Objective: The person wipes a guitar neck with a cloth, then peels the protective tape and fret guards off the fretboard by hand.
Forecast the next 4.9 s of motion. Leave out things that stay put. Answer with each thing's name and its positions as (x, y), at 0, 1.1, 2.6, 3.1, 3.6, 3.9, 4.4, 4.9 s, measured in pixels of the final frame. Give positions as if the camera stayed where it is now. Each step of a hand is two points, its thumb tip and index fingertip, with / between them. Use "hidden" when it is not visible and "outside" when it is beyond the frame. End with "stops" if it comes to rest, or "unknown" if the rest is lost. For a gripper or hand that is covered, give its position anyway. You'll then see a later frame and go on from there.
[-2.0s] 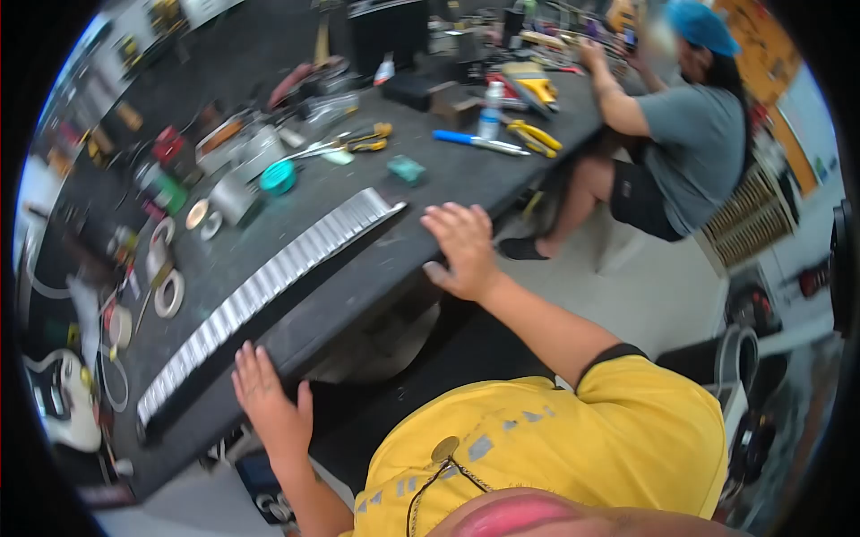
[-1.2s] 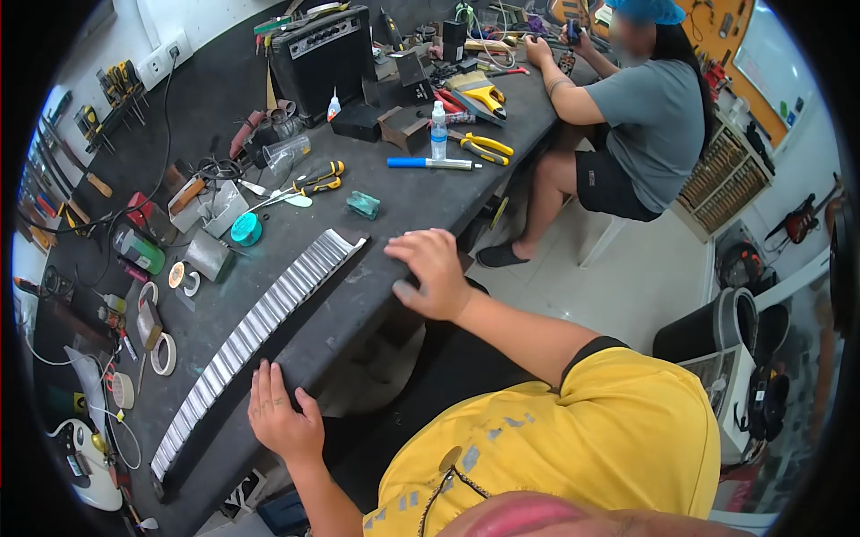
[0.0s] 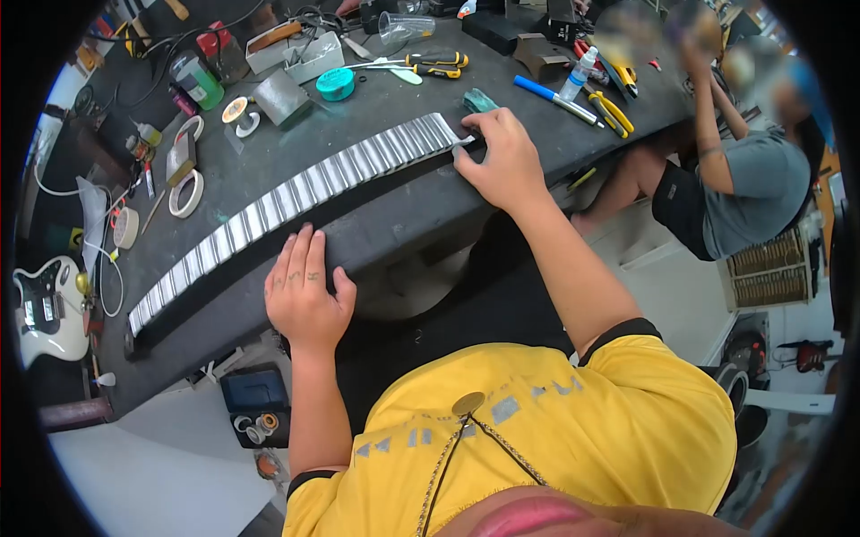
purple cloth: hidden hidden (527, 201) (529, 197) (465, 124) (459, 118) (463, 115) (466, 131)
left hand: (330, 270)/(319, 231) (335, 271)/(322, 233) (356, 269)/(332, 230) (432, 254)/(418, 216) (308, 189)/(299, 164) stops
right hand: (462, 148)/(471, 121) (538, 124)/(543, 108) (610, 127)/(591, 149) (618, 136)/(582, 128) (430, 165)/(432, 114) (430, 167)/(434, 109) (418, 178)/(439, 111) (418, 199)/(439, 129)

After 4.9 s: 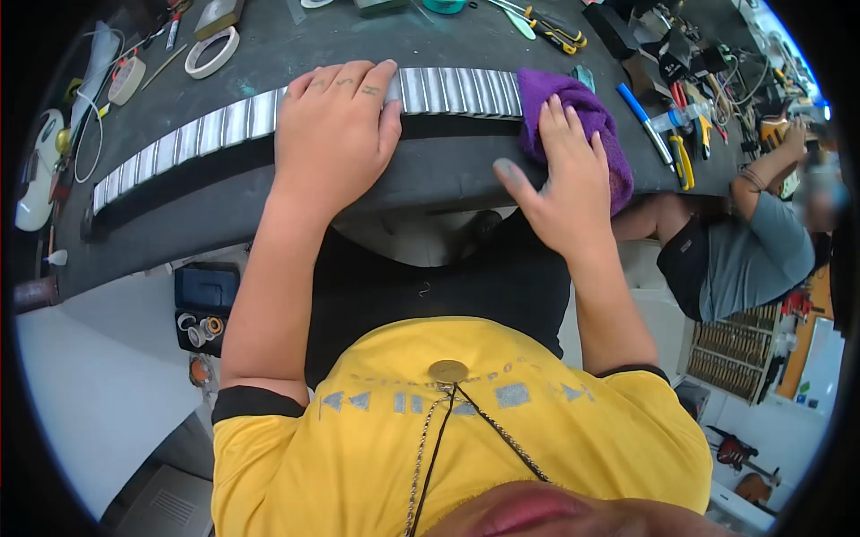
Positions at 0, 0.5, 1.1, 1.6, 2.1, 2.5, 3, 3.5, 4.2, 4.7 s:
purple cloth: (580, 118) (590, 118) (585, 118) (575, 196) (464, 248) (481, 199) (483, 140) (495, 161) stops
left hand: (389, 100)/(390, 65) (388, 101)/(392, 65) (389, 102)/(391, 66) (420, 141)/(426, 76) (466, 211)/(478, 179) (563, 99)/(554, 81) (548, 92)/(546, 76) (552, 94)/(543, 79) (540, 91)/(531, 78) (529, 85)/(520, 71)
right hand: (498, 161)/(549, 100) (475, 132)/(526, 66) (477, 136)/(523, 78) (570, 239)/(552, 207) (505, 225)/(505, 201) (544, 157)/(554, 138) (542, 133)/(572, 104) (544, 133)/(575, 102) (541, 134)/(565, 96) (540, 133)/(560, 94)

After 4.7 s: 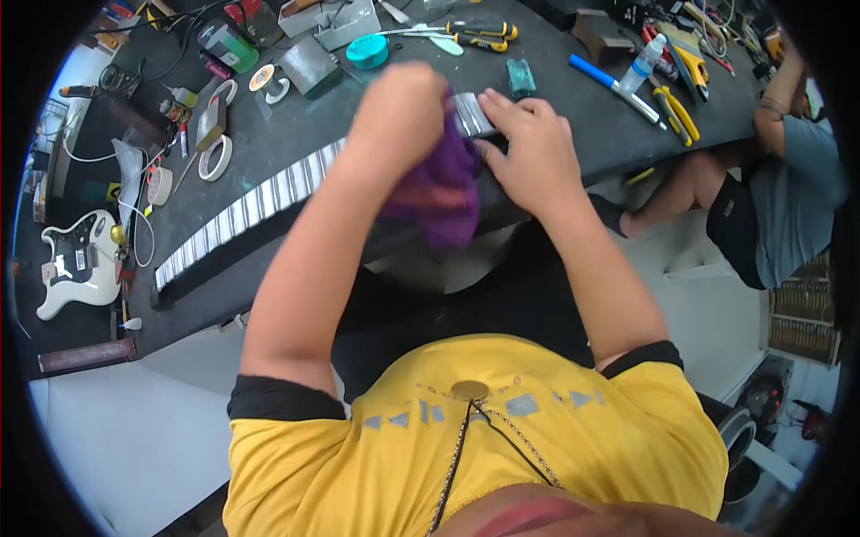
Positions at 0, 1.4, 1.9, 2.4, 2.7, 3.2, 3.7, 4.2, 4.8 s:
purple cloth: (441, 185) (426, 200) (424, 193) (411, 188) (415, 193) (414, 193) (418, 234) (444, 124) (416, 169)
left hand: (447, 109)/(436, 99) (428, 134)/(416, 123) (428, 119)/(413, 111) (414, 117)/(399, 110) (412, 123)/(400, 117) (425, 116)/(412, 110) (391, 191)/(406, 186) (419, 261)/(408, 221) (271, 178)/(261, 166)
right hand: (480, 148)/(484, 102) (478, 143)/(485, 97) (478, 146)/(484, 101) (477, 146)/(484, 100) (477, 147)/(483, 101) (478, 143)/(483, 97) (433, 265)/(440, 203) (449, 118)/(445, 94) (401, 144)/(395, 128)

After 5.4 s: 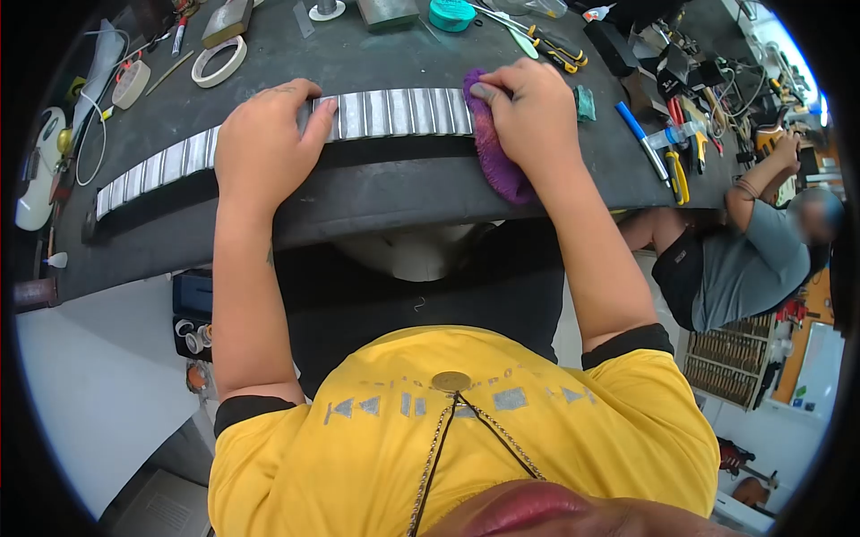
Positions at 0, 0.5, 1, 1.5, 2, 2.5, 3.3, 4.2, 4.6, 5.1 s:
purple cloth: (490, 145) (485, 152) (492, 152) (473, 142) (470, 153) (463, 151) (462, 159) (497, 284) (444, 265) (439, 137)
left hand: (326, 102)/(311, 95) (324, 102)/(311, 96) (326, 105)/(311, 99) (325, 101)/(310, 98) (325, 101)/(311, 99) (322, 100)/(310, 97) (326, 102)/(306, 105) (416, 204)/(406, 165) (436, 221)/(436, 194) (446, 114)/(451, 86)
right hand: (482, 98)/(489, 93) (486, 125)/(493, 122) (483, 95)/(488, 94) (475, 121)/(483, 118) (466, 98)/(478, 96) (464, 126)/(474, 127) (459, 117)/(466, 116) (501, 238)/(512, 224) (443, 284)/(442, 251) (505, 146)/(531, 98)

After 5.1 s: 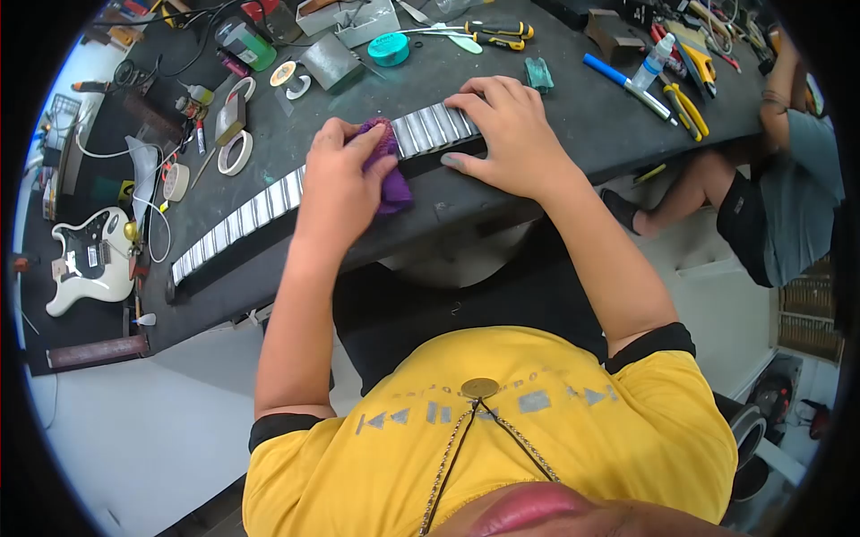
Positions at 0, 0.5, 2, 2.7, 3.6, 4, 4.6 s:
purple cloth: (386, 168) (405, 162) (382, 198) (395, 173) (329, 187) (352, 162) (377, 233)
left hand: (384, 148)/(379, 124) (400, 142)/(399, 129) (370, 160)/(365, 157) (382, 143)/(372, 144) (331, 161)/(328, 160) (340, 157)/(335, 150) (368, 208)/(367, 194)
right hand: (455, 151)/(455, 100) (450, 150)/(460, 90) (450, 148)/(458, 87) (450, 148)/(458, 90) (451, 147)/(457, 90) (450, 152)/(455, 95) (400, 258)/(390, 170)

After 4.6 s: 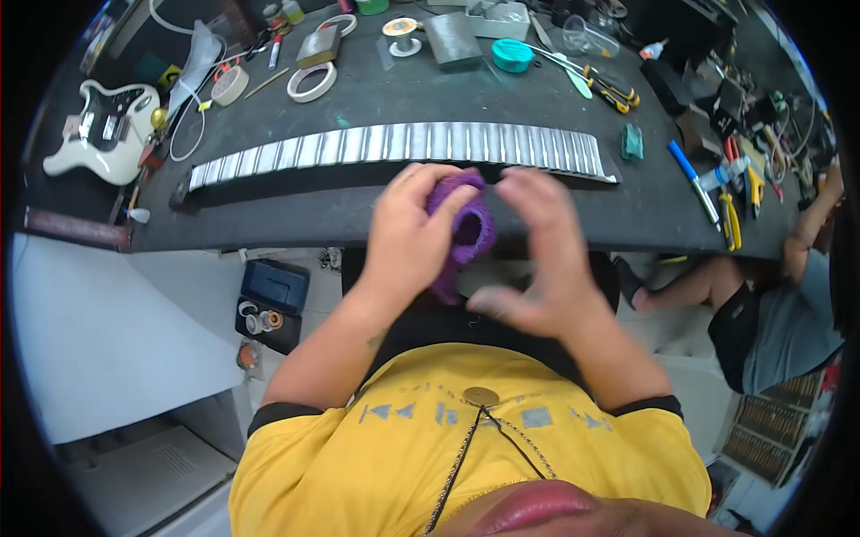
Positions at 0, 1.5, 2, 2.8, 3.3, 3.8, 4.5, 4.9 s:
purple cloth: (464, 226) (436, 160) (410, 129) (390, 149) (386, 166) (359, 172) (386, 119) (349, 152)
left hand: (467, 198)/(466, 183) (293, 135)/(293, 138) (294, 136)/(293, 138) (293, 135)/(290, 139) (292, 135)/(291, 140) (292, 134)/(291, 141) (294, 136)/(290, 141) (266, 144)/(260, 136)
right hand: (487, 260)/(521, 174) (450, 147)/(426, 135) (427, 137)/(410, 131) (400, 146)/(383, 140) (398, 155)/(381, 149) (372, 155)/(356, 150) (381, 112)/(374, 101) (350, 142)/(330, 134)

